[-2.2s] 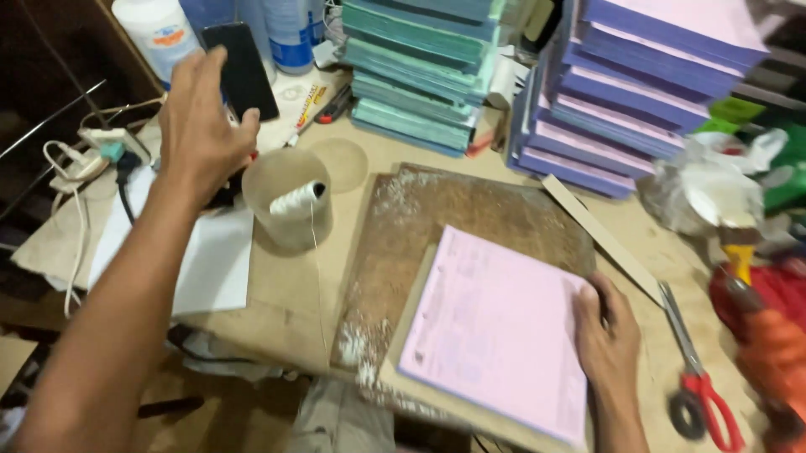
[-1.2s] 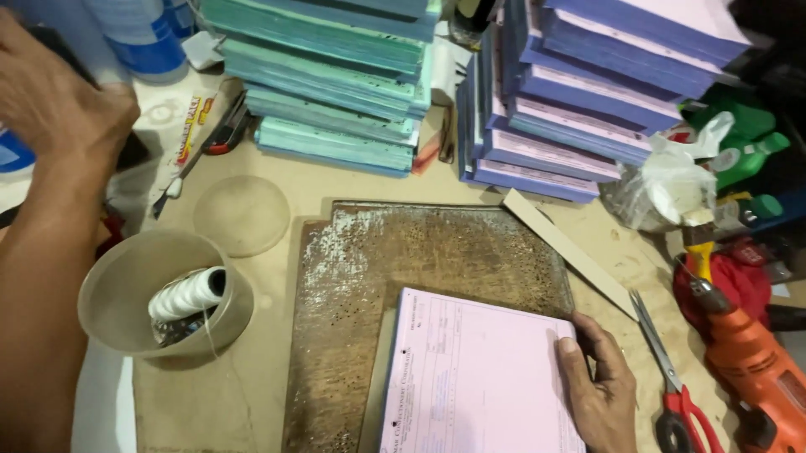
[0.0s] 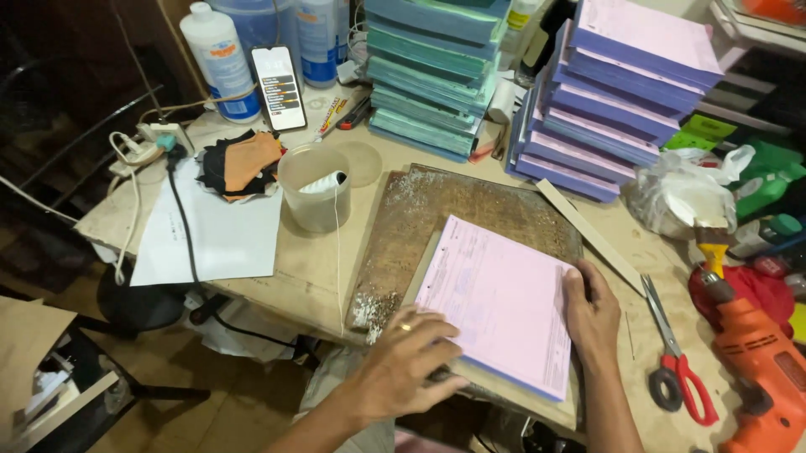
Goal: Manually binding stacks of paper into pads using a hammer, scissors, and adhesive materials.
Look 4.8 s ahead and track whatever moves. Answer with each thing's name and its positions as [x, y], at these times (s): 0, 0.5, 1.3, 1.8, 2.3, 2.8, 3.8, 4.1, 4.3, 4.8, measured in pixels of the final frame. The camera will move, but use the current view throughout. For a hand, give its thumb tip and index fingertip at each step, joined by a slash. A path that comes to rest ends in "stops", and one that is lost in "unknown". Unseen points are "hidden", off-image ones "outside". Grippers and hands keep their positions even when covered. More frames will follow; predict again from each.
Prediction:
pink paper pad with blue edges: [495, 306] [495, 306] [495, 306] [495, 306] [498, 287] [494, 292] [498, 293] stops
left hand: [466, 385]/[462, 353] [490, 383]/[496, 341] [509, 383]/[520, 333] [514, 383]/[519, 330] [522, 369]/[521, 333] [526, 357]/[524, 338] [527, 356]/[519, 342] [513, 376]/[526, 335] [508, 378]/[525, 337] [489, 399]/[512, 388]
right hand: [572, 273]/[576, 261] [577, 276]/[581, 262] [576, 270]/[580, 259] [576, 270]/[580, 258] [599, 260]/[579, 254] [603, 266]/[585, 255] [609, 269]/[586, 257] [610, 270]/[587, 258] [610, 268]/[587, 257] [583, 270]/[582, 257]

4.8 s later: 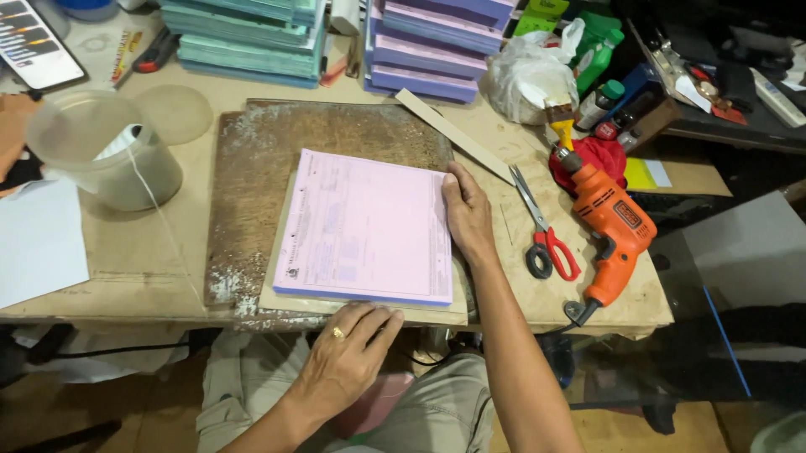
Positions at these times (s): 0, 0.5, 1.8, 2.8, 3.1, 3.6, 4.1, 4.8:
pink paper pad with blue edges: [369, 228] [365, 236] [379, 275] stops
tan cardboard backing sheet: [359, 308] [290, 267] [299, 234] [299, 241] stops
left hand: [380, 330]/[399, 312] [371, 337]/[381, 316] [308, 348]/[284, 261] [311, 340]/[304, 290] [307, 337]/[309, 299] [303, 338]/[306, 308] [326, 365]/[297, 298] [309, 317]/[292, 286]
right hand: [449, 177]/[449, 164] [447, 180]/[451, 164] [478, 339]/[480, 303] [463, 324]/[465, 310] [446, 335]/[458, 306] [485, 345]/[467, 314] [458, 373]/[467, 327] [420, 367]/[405, 342]

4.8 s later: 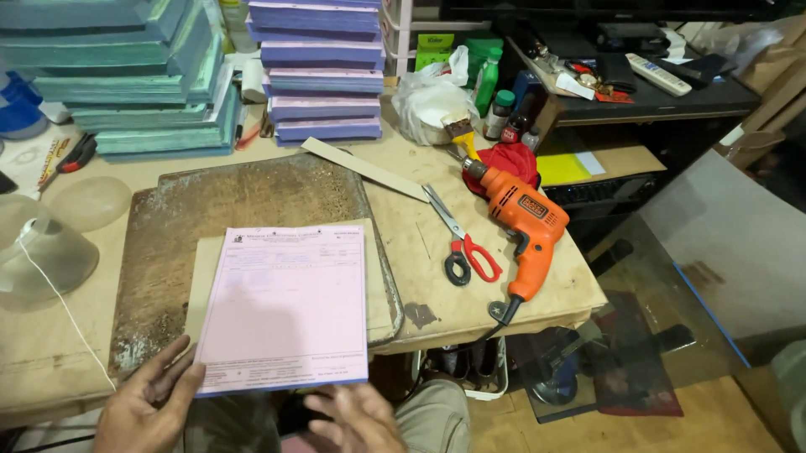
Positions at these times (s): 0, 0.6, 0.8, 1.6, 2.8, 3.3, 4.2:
pink paper pad with blue edges: [288, 307] [300, 298] [336, 333] [303, 249] [287, 307] [280, 288] [271, 297]
left hand: [201, 365]/[190, 338] [198, 361]/[182, 325] [116, 363]/[158, 326] [214, 290]/[193, 268] [215, 253]/[237, 244] [294, 281]/[312, 241] [256, 237]/[259, 257]
right hand: [338, 397]/[328, 375] [312, 344]/[320, 340] [344, 363]/[367, 320] [371, 237]/[378, 199] [340, 308]/[345, 289] [346, 369]/[340, 368] [377, 416]/[379, 399]

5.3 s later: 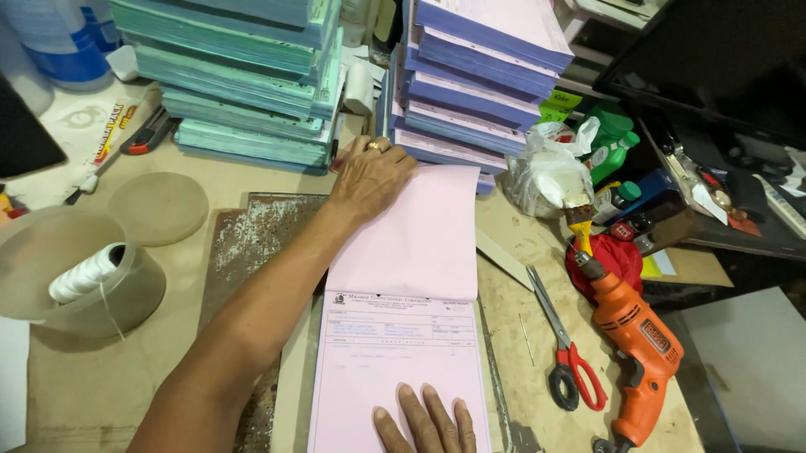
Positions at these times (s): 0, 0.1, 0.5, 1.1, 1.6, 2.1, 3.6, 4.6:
pink paper pad with blue edges: [399, 359] [399, 358] [396, 358] [390, 363] [397, 366] [397, 375] [397, 365] [395, 383]
left hand: [408, 167]/[409, 168] [400, 170]/[403, 174] [389, 170]/[394, 175] [399, 155]/[406, 160] [406, 164]/[411, 170] [425, 142]/[400, 153] [379, 192]/[396, 184] [467, 149]/[413, 165]
right hand: outside/[380, 410] outside/[380, 412] outside/[385, 401] [413, 345]/[421, 300] outside/[415, 428] outside/[424, 452] outside/[379, 394] [437, 160]/[445, 168]

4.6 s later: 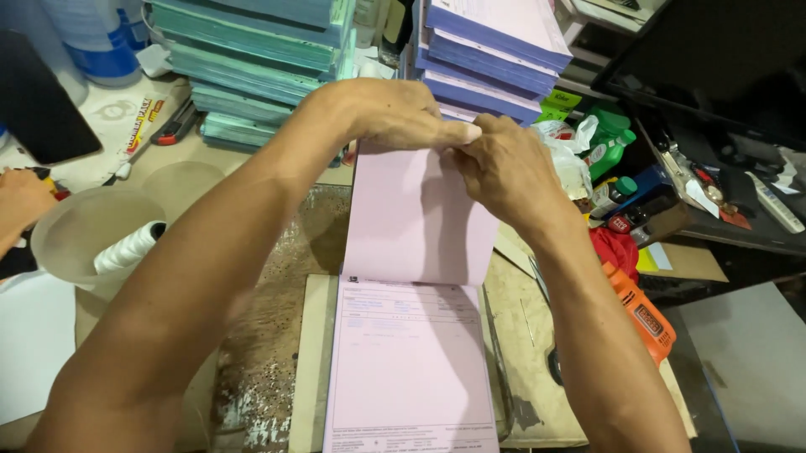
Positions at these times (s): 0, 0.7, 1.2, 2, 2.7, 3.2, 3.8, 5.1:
pink paper pad with blue edges: [411, 352] [405, 353] [407, 350] [414, 372] [414, 362] [412, 358] [419, 384] [400, 340]
left hand: [479, 137]/[428, 154] [389, 172]/[397, 169] [386, 176]/[393, 172] [396, 431]/[399, 443] outside/[415, 423] outside/[412, 419] [397, 240]/[420, 235] [388, 159]/[390, 161]
right hand: [449, 151]/[455, 159] [390, 404]/[392, 344] [389, 401]/[392, 343] outside/[486, 450] outside/[488, 452] outside outside/[446, 431] [414, 321]/[440, 272]

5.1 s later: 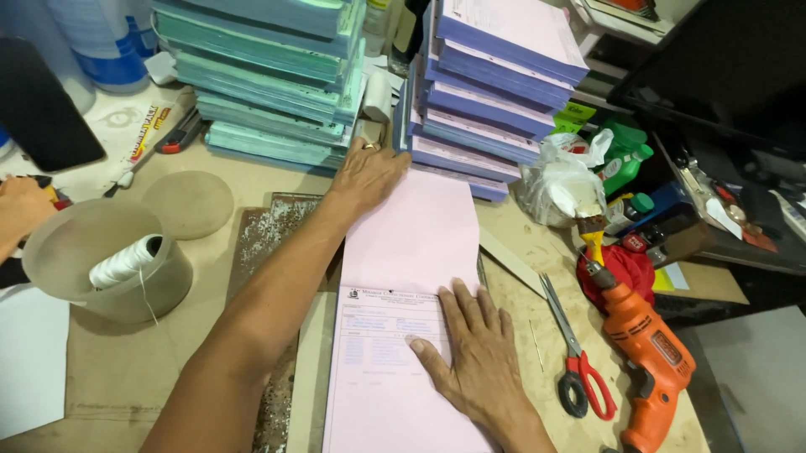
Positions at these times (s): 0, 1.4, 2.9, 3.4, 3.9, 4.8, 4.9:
pink paper pad with blue edges: [401, 359] [407, 359] [409, 359] [408, 374] [413, 393] [403, 386] [405, 387]
left hand: [394, 168]/[396, 170] [410, 165]/[400, 161] [395, 167]/[385, 163] [405, 151]/[395, 149] [286, 428]/[280, 372] [304, 425]/[306, 378] [307, 429]/[309, 381]
right hand: [415, 340]/[444, 289] [390, 384]/[410, 324] outside/[454, 427] outside/[455, 424] outside outside/[502, 427] outside/[497, 423]

